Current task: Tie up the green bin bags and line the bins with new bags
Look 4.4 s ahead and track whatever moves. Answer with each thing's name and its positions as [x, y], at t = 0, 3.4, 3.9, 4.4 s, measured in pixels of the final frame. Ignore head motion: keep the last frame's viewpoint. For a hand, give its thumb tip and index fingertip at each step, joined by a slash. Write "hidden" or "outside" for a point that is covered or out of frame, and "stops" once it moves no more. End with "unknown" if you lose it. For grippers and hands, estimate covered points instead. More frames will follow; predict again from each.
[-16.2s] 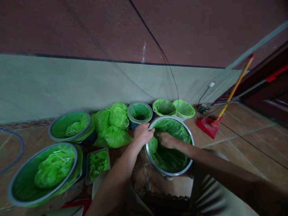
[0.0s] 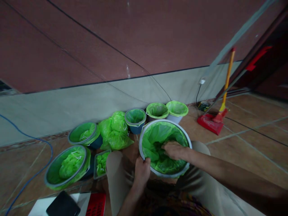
left hand: [148, 160]/[150, 163] [96, 154]/[96, 155] [87, 138]/[90, 140] [87, 138]/[87, 138]

